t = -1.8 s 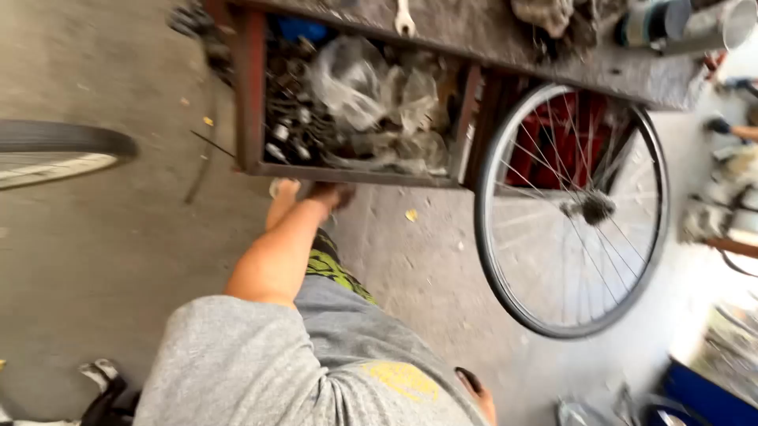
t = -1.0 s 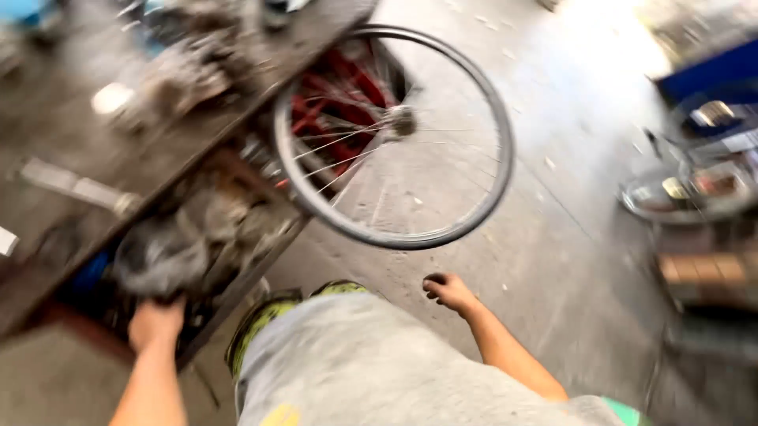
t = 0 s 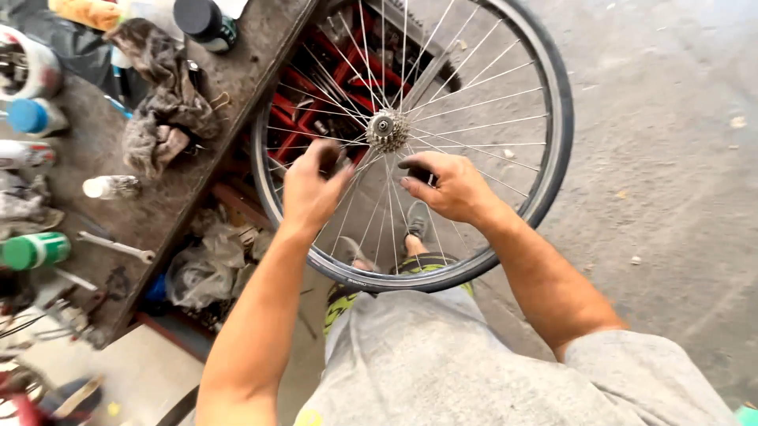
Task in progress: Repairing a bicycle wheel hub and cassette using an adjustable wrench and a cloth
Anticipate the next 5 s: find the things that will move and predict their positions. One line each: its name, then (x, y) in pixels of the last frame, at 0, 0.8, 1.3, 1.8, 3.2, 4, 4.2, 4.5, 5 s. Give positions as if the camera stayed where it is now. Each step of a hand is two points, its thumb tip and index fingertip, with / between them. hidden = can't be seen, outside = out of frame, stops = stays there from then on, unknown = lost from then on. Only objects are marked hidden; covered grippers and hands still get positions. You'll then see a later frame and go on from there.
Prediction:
bicycle rear wheel with cassette: (409, 140) (417, 135) (417, 135) (429, 139) (418, 139) (392, 145) (381, 161) stops
small black cassette lockring tool: (418, 175) (392, 131) (390, 129) (403, 127) (400, 118) (380, 126) (397, 117) (466, 209) (469, 197)
left hand: (353, 171)/(340, 150) (373, 141)/(369, 126) (366, 140)/(374, 142) (385, 126)/(377, 134) (386, 130)/(366, 124) (30, 192)/(26, 184) (5, 179)/(8, 172) (27, 141)/(25, 162) (29, 161)/(40, 184)
right hand: (405, 181)/(400, 162) (389, 147)/(390, 123) (387, 146)/(386, 125) (395, 146)/(391, 122) (395, 139)/(390, 115) (370, 137)/(377, 107) (386, 122)/(395, 103) (449, 209)/(460, 199) unknown

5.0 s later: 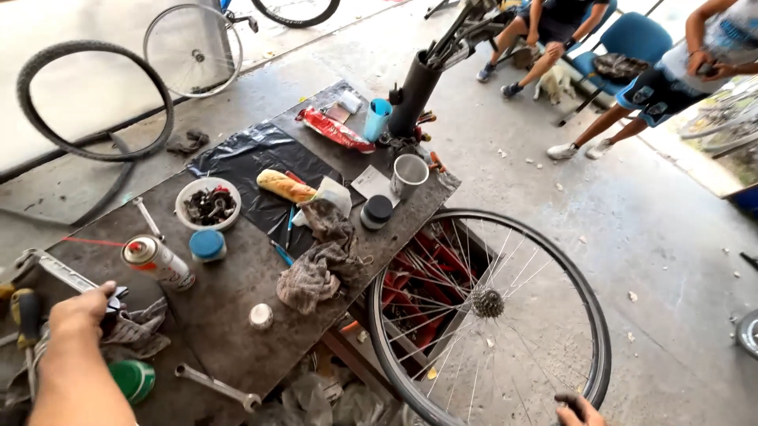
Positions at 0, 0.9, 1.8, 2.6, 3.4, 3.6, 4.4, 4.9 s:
large adjustable wrench: (71, 278) outside outside outside outside outside (512, 365) (513, 357)
small black cassette lockring tool: (555, 358) (560, 342) (515, 367) (542, 387) (509, 322) stops
left hand: (120, 282)/(106, 308) outside outside outside outside outside (512, 354)/(512, 362) (512, 341)/(514, 369)

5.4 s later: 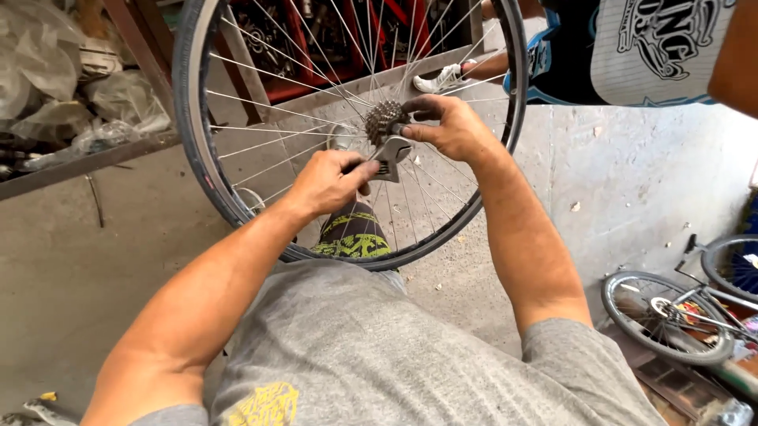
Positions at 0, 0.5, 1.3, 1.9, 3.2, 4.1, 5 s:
large adjustable wrench: (361, 174) (345, 195) (321, 221) (326, 206) (328, 200) (334, 192) (338, 190)
left hand: (376, 167)/(366, 190) (369, 198)/(349, 212) (328, 237)/(319, 246) (320, 220)/(311, 250) (323, 215)/(322, 241) (327, 215)/(322, 238) (329, 212)/(325, 231)
right hand: (399, 138)/(401, 110) (400, 138)/(402, 110) (361, 199)/(356, 183) (356, 178)/(357, 163) (355, 165)/(356, 153) (375, 157)/(357, 161) (365, 154)/(355, 148)

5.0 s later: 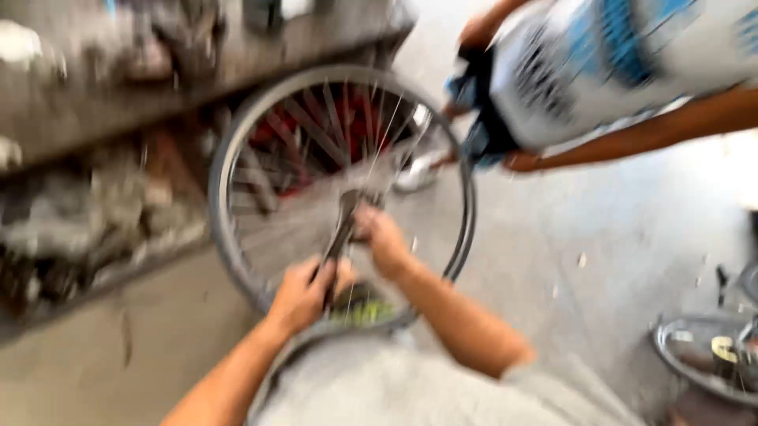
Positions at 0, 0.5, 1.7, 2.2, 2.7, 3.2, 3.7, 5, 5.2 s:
large adjustable wrench: (335, 246) (336, 246) (332, 265) (340, 277) (344, 257) (357, 256) (357, 261) (350, 197) (333, 200)
left hand: (330, 264)/(331, 283) (333, 262)/(330, 289) (329, 278)/(328, 303) (355, 250)/(355, 270) (359, 240)/(359, 258) (374, 220)/(376, 240) (373, 226)/(377, 230) (375, 207)/(346, 206) (348, 208)/(326, 219)
right hand: (350, 213)/(344, 214) (359, 214)/(345, 226) (349, 232)/(346, 232) (362, 242)/(362, 234) (376, 206)/(376, 200) (374, 208)/(374, 201) (374, 208)/(376, 202) (377, 210)/(383, 189) (376, 213)/(375, 193)

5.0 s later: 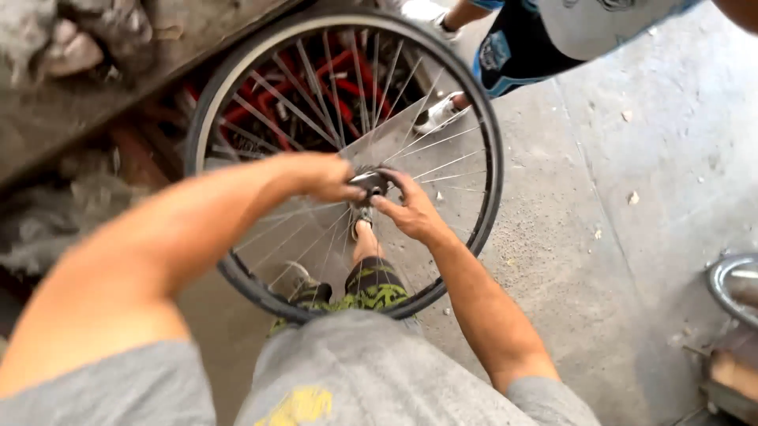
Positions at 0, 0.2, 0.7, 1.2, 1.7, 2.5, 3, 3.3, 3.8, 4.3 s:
bicycle rear wheel with cassette: (346, 168) (333, 166) (316, 179) (315, 179) (311, 177) (312, 177) (312, 182) (313, 183) (313, 179) (308, 174)
large adjustable wrench: (338, 186) (317, 194) (317, 251) (358, 246) (338, 220) (279, 233) (356, 236) (344, 224) (344, 227) (321, 229)
small black cassette lockring tool: (374, 189) (367, 187) (359, 193) (369, 194) (364, 193) (362, 190) (363, 196) (366, 192) (366, 194) (360, 190)
left hand: (366, 197)/(337, 194) (334, 204)/(313, 215) (336, 232)/(344, 245) (368, 210)/(376, 226) (361, 207)/(358, 224) (316, 218)/(305, 236) (365, 213)/(372, 227) (358, 205)/(361, 224) (357, 202)/(360, 222) (343, 227)/(334, 241)
right hand: (371, 199)/(378, 169) (369, 203)/(367, 177) (374, 200)/(366, 171) (375, 199)/(367, 166) stops

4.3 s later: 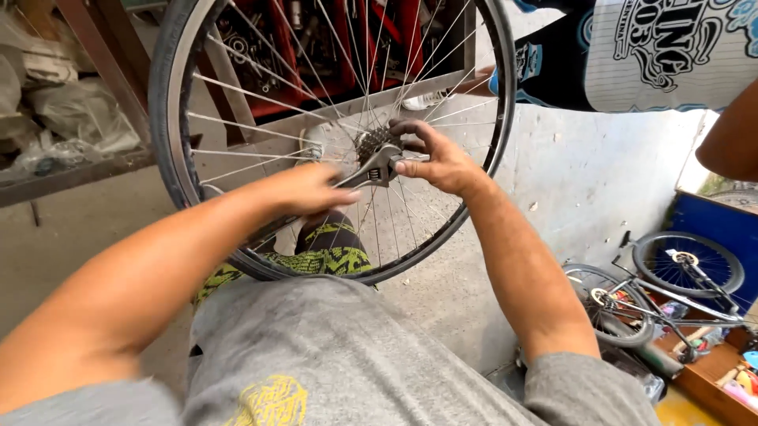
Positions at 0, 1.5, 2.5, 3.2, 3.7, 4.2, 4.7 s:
bicycle rear wheel with cassette: (334, 122) (346, 124) (339, 126) (341, 112) (343, 103) (337, 111) (341, 116)
large adjustable wrench: (332, 192) (310, 195) (343, 219) (339, 207) (325, 152) (354, 213) (322, 158)
left hand: (362, 199)/(339, 207) (294, 211)/(266, 240) (336, 241)/(324, 259) (327, 224)/(312, 243) (312, 160)/(280, 170) (344, 230)/(337, 253) (319, 160)/(279, 177)
right hand: (395, 168)/(395, 129) (401, 175)/(403, 117) (415, 97)/(404, 98) (405, 108)/(402, 107) (420, 104)/(403, 109) (400, 102)/(390, 111) (403, 109)/(396, 118)

